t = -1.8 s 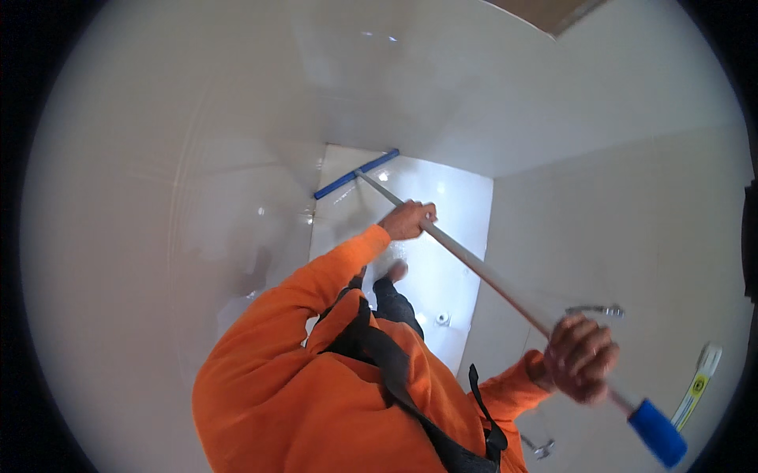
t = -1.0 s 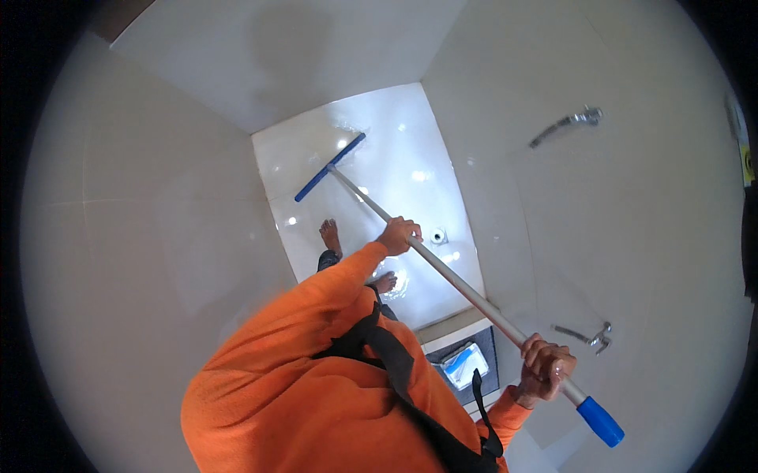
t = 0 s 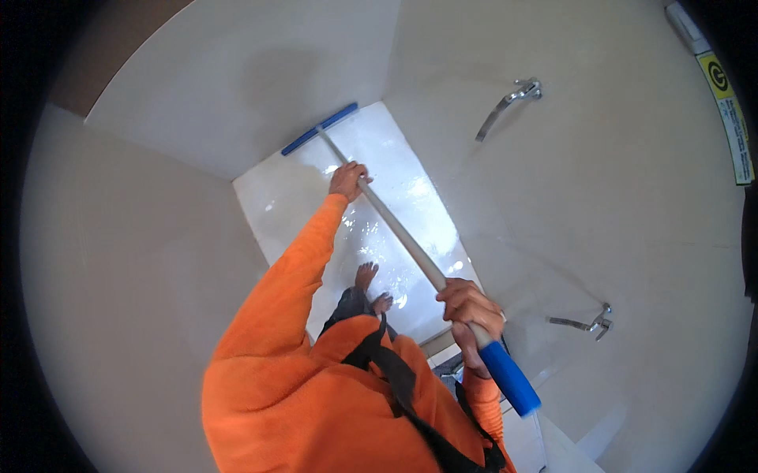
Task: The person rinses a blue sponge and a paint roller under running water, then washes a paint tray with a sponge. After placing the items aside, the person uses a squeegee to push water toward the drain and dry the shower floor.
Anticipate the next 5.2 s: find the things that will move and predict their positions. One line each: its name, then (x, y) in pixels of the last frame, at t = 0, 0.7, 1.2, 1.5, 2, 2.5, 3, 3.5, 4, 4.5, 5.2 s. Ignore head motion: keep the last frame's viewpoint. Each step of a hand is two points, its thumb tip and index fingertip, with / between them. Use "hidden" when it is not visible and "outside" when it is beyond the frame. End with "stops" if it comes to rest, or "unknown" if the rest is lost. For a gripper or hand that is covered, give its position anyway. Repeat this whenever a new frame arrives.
long-handled blue floor squeegee: (379, 206) (439, 264) (433, 187) (433, 209) (472, 285) (380, 249) (463, 328) (477, 363) (429, 326) (490, 328) (464, 347)
left hand: (366, 181)/(364, 177) (433, 259)/(424, 258) (409, 175)/(405, 167) (407, 198)/(406, 193) (461, 280)/(454, 278) (353, 231)/(349, 221) (451, 308)/(443, 302) (466, 331)/(461, 322) (413, 305)/(408, 298) (478, 301)/(479, 294) (436, 317)/(436, 314)
right hand: (456, 321)/(462, 325) (579, 413)/(555, 421) (533, 269)/(517, 289) (542, 309)/(526, 326) (612, 426)/(585, 439) (479, 327)/(470, 343) (582, 430)/(566, 439) outside (603, 359)/(587, 371) (673, 391)/(654, 401) (577, 442)/(571, 442)

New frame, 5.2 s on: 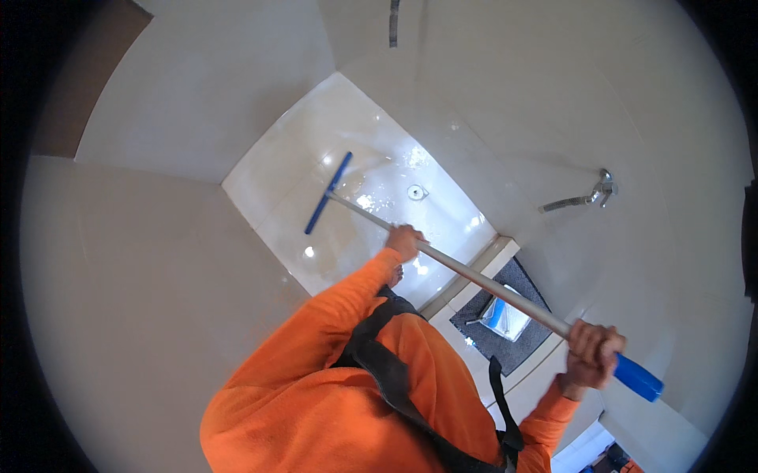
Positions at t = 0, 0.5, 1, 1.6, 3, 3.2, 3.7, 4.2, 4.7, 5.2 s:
long-handled blue floor squeegee: (436, 254) (438, 222) (338, 130) (407, 125) (405, 132) (427, 174) (478, 296) (444, 266) (441, 258) (532, 272)
left hand: (421, 245)/(423, 244) (405, 206)/(399, 206) (326, 151)/(322, 153) (391, 149)/(397, 150) (383, 141)/(385, 141) (405, 183)/(409, 183) (452, 283)/(456, 286) (406, 243)/(404, 238) (399, 252)/(406, 248) (504, 271)/(509, 269)
right hand: (610, 352)/(602, 356) (662, 359)/(643, 350) (480, 82)/(476, 98) (599, 171)/(585, 187) (543, 202)/(531, 215) (583, 298)/(566, 307) (576, 468)/(564, 467) (581, 386)/(571, 387) (600, 341)/(586, 345) (703, 356)/(695, 355)

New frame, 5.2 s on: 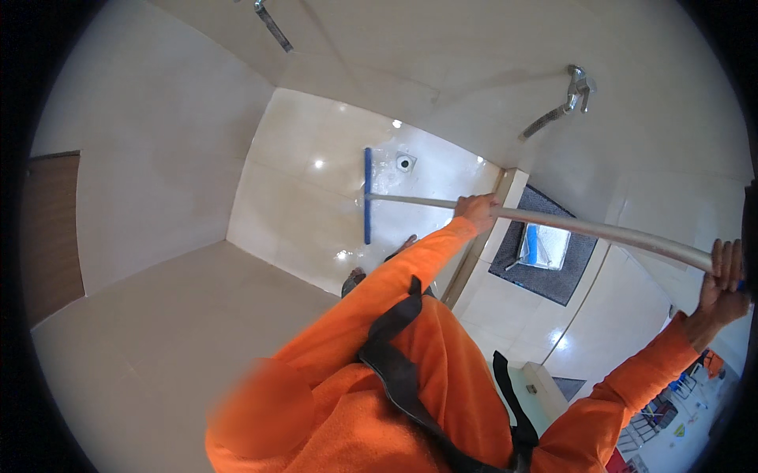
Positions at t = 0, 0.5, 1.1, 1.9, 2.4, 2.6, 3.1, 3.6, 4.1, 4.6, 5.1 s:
long-handled blue floor squeegee: (507, 213) (532, 228) (366, 165) (346, 265) (377, 240) (398, 234) (400, 209) (442, 251) (450, 227) (443, 162) (415, 159)
left hand: (490, 213)/(495, 209) (499, 216)/(496, 206) (406, 186)/(390, 190) (347, 66)/(360, 98) (518, 105)/(493, 115) (562, 49)/(518, 50) unknown

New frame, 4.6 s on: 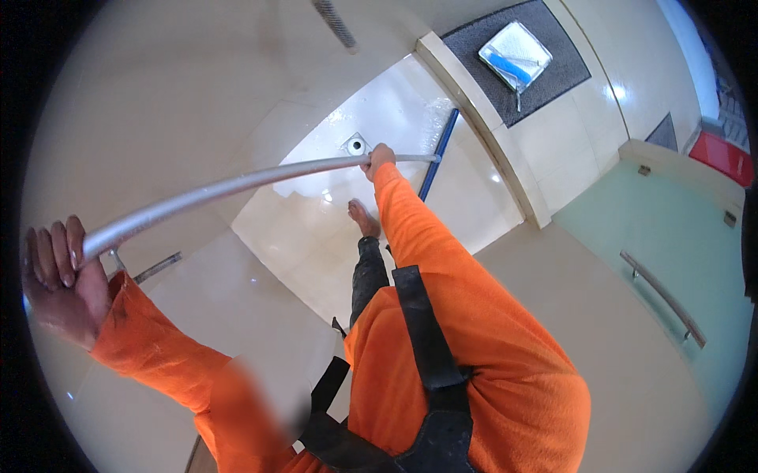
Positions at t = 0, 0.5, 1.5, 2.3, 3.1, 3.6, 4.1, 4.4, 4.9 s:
long-handled blue floor squeegee: (349, 162) (331, 202) (327, 213) (312, 196) (291, 290) (311, 227) (291, 209) (288, 241) (275, 330)
right hand: (361, 153)/(365, 153) (350, 182)/(353, 183) (353, 194)/(362, 191) (347, 176)/(351, 175) (341, 259)/(347, 259) (330, 214)/(325, 215) (298, 192)/(298, 194) (340, 201)/(342, 195) (306, 253)/(311, 252)

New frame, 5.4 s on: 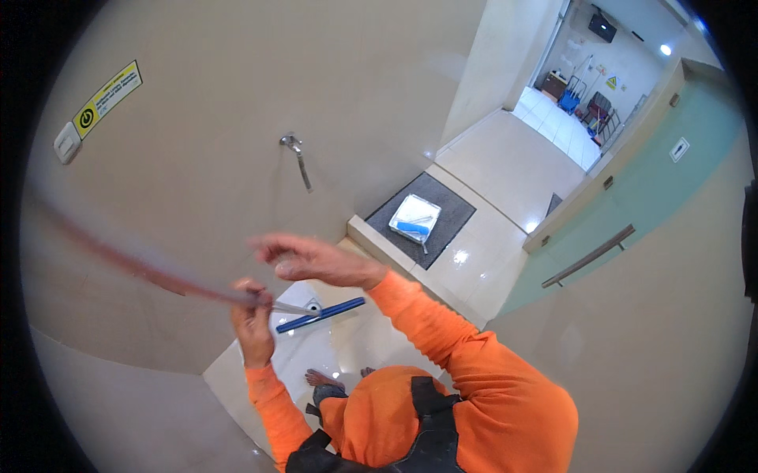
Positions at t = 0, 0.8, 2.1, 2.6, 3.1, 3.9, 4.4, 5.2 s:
long-handled blue floor squeegee: (237, 297) (266, 338) (365, 230) (343, 256) (340, 266) (316, 256) (304, 306) (277, 332)
left hand: (259, 297)/(253, 292) (291, 349)/(286, 343) (369, 255)/(368, 253) (350, 290)/(346, 287) (353, 299)/(347, 297) (322, 293)/(318, 292) (321, 324)/(317, 322) (297, 349)/(295, 345)
right hand: (275, 284)/(256, 253) (318, 125)/(309, 152) (438, 112)/(446, 120) (383, 116)/(391, 121) (345, 128)/(354, 133) (352, 111)/(359, 118) (323, 164)/(333, 173) (313, 188)/(324, 200)

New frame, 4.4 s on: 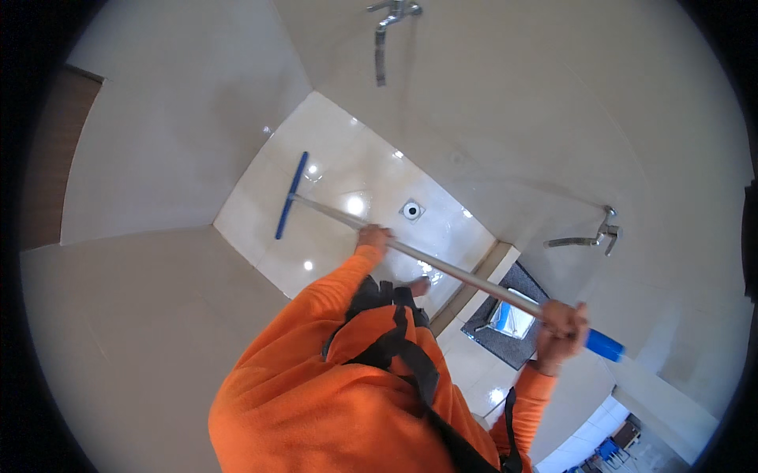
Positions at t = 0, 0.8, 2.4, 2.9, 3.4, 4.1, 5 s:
long-handled blue floor squeegee: (405, 250) (363, 224) (468, 332) (478, 381) (423, 434) (419, 391) (455, 363)
left hand: (394, 247)/(397, 240) (358, 223)/(364, 221) (472, 304)/(462, 298) (485, 380)/(475, 371) (413, 412)/(413, 403) (412, 373)/(415, 371) (434, 383)/(429, 369)
right hand: (588, 320)/(574, 329) (554, 340)/(533, 351) (660, 425)/(647, 435) unknown

